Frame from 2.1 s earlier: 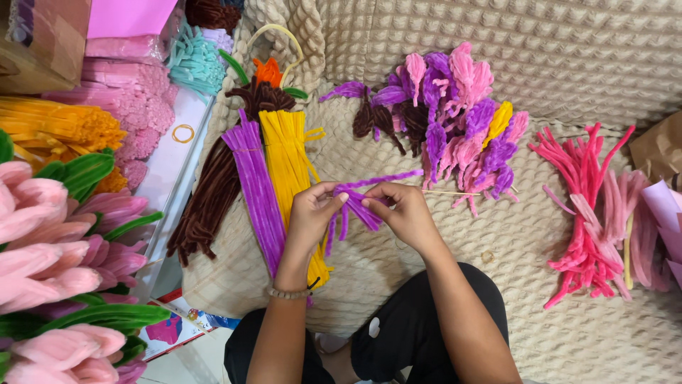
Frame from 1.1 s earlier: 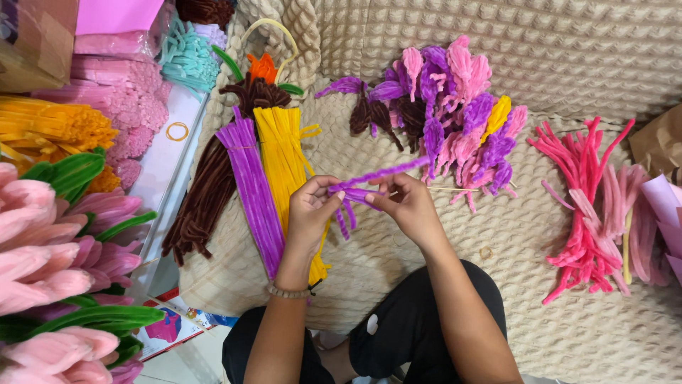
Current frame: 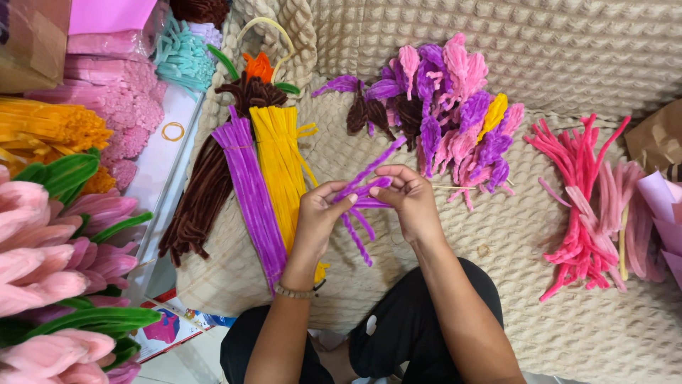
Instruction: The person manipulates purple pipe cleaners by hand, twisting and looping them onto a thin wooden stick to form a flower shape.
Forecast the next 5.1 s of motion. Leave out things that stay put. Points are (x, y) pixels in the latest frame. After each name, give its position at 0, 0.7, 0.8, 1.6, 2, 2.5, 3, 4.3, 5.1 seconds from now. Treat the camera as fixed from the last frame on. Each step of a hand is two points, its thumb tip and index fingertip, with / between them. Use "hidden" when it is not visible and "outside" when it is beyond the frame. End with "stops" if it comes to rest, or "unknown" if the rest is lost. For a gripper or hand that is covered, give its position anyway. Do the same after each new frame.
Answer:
left hand: (360, 197)/(354, 183) (367, 203)/(371, 196) (361, 197)/(362, 190) (363, 196)/(359, 191) (360, 189)/(360, 188) (368, 196)/(364, 192) (365, 204)/(366, 201) (362, 210)/(369, 214) (364, 202)/(360, 193)
right hand: (369, 192)/(376, 171) (372, 179)/(376, 167) (366, 183)/(371, 158) (360, 192)/(362, 188) (360, 191)/(364, 188) (364, 187)/(368, 182) (370, 183)/(371, 170) (371, 178)/(356, 179) (357, 188)/(357, 177)

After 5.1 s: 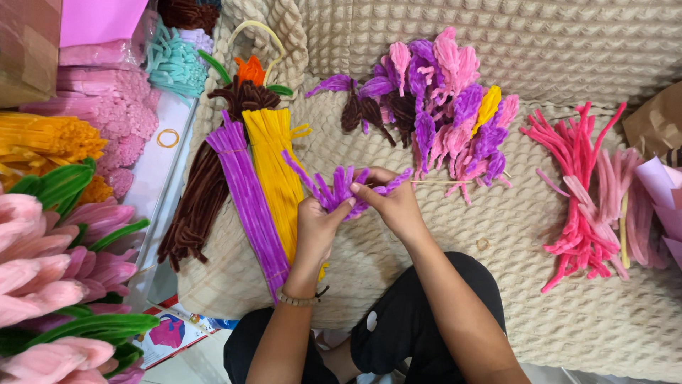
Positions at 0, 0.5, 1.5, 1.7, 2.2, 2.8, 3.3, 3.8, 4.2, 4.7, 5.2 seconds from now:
purple pipe cleaner petal: (341, 194) (342, 195) (355, 190) (350, 193) (348, 199) (325, 187) (342, 195) (357, 229) (371, 185) (345, 196) (325, 208)
left hand: (358, 200)/(354, 191) (352, 196)/(353, 193) (347, 197)/(345, 204) (347, 200)/(344, 211) (369, 212)/(366, 208) (341, 189)/(342, 187) (370, 207)/(370, 208) (378, 249)/(383, 242) (344, 196)/(345, 171) (337, 189)/(330, 168) (323, 187)/(325, 174)
right hand: (351, 186)/(350, 175) (357, 185)/(359, 180) (365, 176)/(368, 172) (368, 178)/(369, 172) (366, 179)/(368, 172) (361, 183)/(355, 170) (350, 193)/(349, 210) (339, 220)/(318, 223) (400, 155)/(360, 147) (367, 181)/(339, 165) (340, 203)/(334, 186)

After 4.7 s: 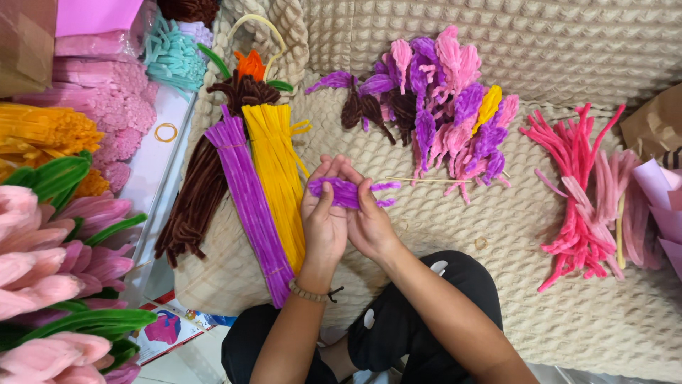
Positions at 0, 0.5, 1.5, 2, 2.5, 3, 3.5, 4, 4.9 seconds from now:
purple pipe cleaner petal: (344, 193) (324, 205) (339, 184) (338, 186) (337, 186) (346, 188) (340, 201) (344, 200) (347, 208)
left hand: (336, 186)/(329, 165) (322, 184)/(325, 171) (324, 203)/(338, 194) (354, 204)/(348, 196) (347, 200)/(340, 193) (346, 200)/(344, 192) (345, 203)/(340, 193) (337, 194)/(337, 184) (346, 206)/(347, 189)
right hand: (366, 179)/(339, 161) (339, 200)/(333, 183) (346, 201)/(344, 214) (342, 202)/(342, 213) (342, 206)/(342, 218) (348, 211)/(348, 220) (346, 227)/(347, 237) (352, 222)/(352, 230) (346, 214)/(351, 212)

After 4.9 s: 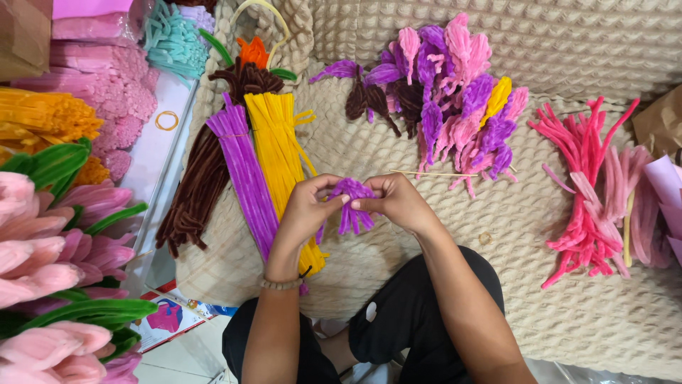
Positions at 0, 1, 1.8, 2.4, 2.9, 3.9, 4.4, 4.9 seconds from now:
purple pipe cleaner petal: (351, 199) (353, 201) (353, 182) (358, 179) (360, 178) (338, 167) (336, 169) (343, 164)
left hand: (349, 198)/(351, 181) (353, 198)/(353, 182) (351, 190)/(349, 179) (349, 184)/(357, 181) (354, 184)/(361, 183) (339, 177)/(344, 175) (342, 182)/(343, 178) (347, 173)/(352, 181)
right hand: (349, 206)/(354, 203) (361, 196)/(358, 191) (352, 194)/(352, 198) (353, 194)/(354, 207) (351, 191)/(349, 216) (356, 179)/(359, 185) (357, 182)/(354, 180) (351, 184)/(344, 185)

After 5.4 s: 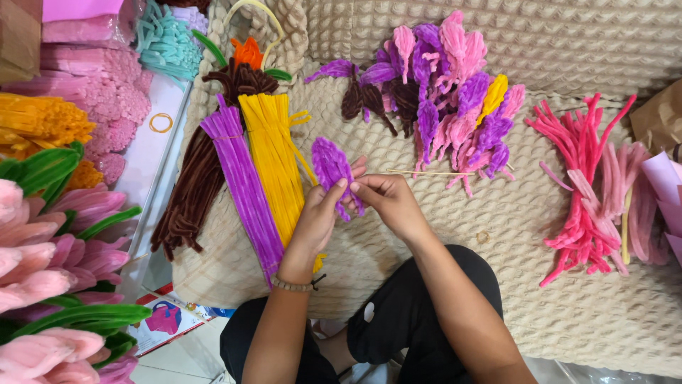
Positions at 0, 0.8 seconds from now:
left hand: (351, 168)/(357, 186) (352, 165)/(375, 180)

